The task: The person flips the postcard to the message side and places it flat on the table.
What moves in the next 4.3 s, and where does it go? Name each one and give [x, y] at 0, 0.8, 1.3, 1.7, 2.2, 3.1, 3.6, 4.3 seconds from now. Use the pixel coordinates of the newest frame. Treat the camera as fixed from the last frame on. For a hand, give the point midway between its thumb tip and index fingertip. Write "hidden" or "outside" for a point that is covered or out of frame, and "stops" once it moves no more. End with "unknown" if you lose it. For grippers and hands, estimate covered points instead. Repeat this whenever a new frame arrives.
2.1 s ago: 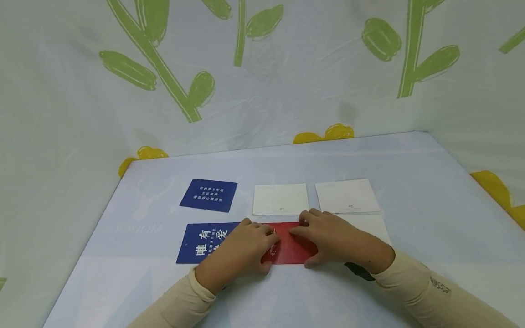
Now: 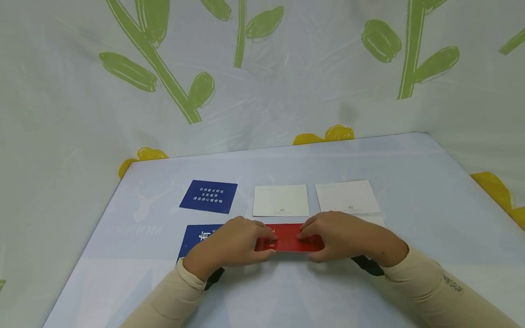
red postcard with white back: [288, 238] [288, 234] [288, 230] [287, 226] [287, 219] [289, 224] [289, 223] [287, 209]
left hand: [275, 250] [272, 244] [267, 239] [265, 232] [264, 221] [267, 222] [266, 220] [263, 214]
right hand: [302, 251] [307, 245] [307, 242] [308, 234] [308, 222] [308, 218] [305, 208] [310, 199]

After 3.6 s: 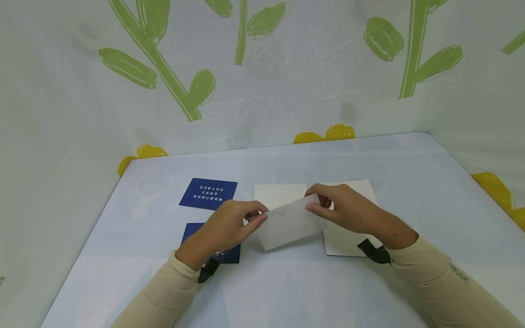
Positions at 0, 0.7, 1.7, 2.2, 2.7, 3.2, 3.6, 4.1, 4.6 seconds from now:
red postcard with white back: [290, 222] [287, 208] [287, 214] [284, 207] [284, 203] [285, 210] [285, 215] [287, 220] [287, 224]
left hand: [266, 219] [263, 213] [267, 217] [266, 213] [265, 213] [262, 200] [261, 198] [264, 200] [266, 201]
right hand: [305, 207] [311, 198] [301, 193] [305, 201] [305, 206] [304, 207] [304, 209] stops

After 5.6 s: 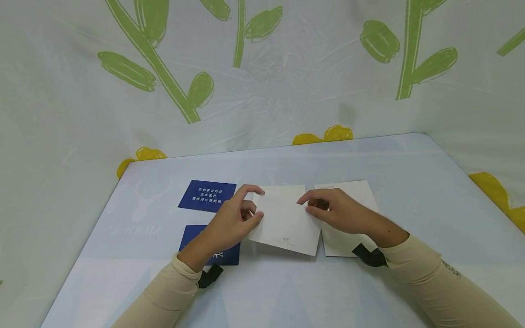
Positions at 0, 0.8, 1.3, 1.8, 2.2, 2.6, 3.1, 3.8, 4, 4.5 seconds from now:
red postcard with white back: [285, 223] [285, 224] [285, 226] [285, 232] [285, 235] [285, 234] [283, 235] [283, 237] stops
left hand: [262, 205] [260, 207] [259, 211] [257, 219] [257, 223] [259, 226] [258, 228] [258, 230] stops
right hand: [301, 209] [304, 208] [302, 210] [299, 215] [300, 218] [297, 220] [295, 222] [297, 228] [297, 230] [297, 234]

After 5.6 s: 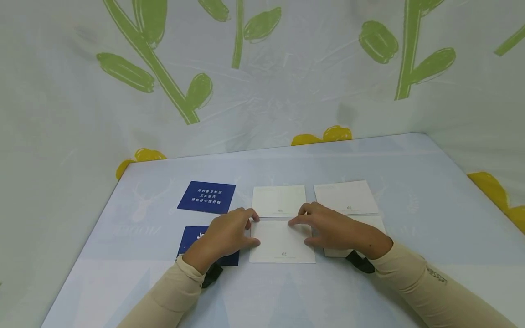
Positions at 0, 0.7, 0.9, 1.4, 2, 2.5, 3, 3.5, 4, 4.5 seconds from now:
left hand: [258, 235] [257, 233] [255, 225] [241, 245] [231, 251] [230, 253] stops

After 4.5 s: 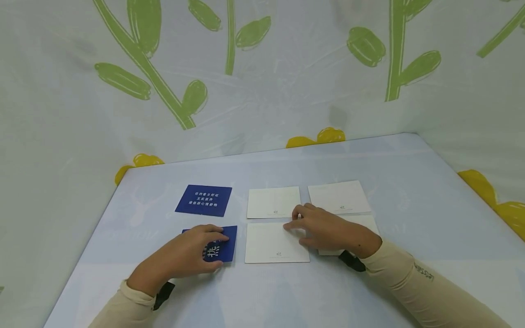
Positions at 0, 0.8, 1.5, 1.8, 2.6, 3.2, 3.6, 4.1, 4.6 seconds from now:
blue postcard with large white characters: [205, 245] [205, 243] [205, 242] [205, 241] [205, 241] [207, 239] [207, 236] [207, 232] [207, 229]
left hand: [223, 255] [223, 255] [222, 253] [222, 252] [221, 251] [206, 251] [201, 248] [196, 242] [197, 233]
right hand: [292, 236] [281, 231] [239, 250] [233, 253] [229, 253] [230, 248] [232, 242] [233, 237] [233, 230]

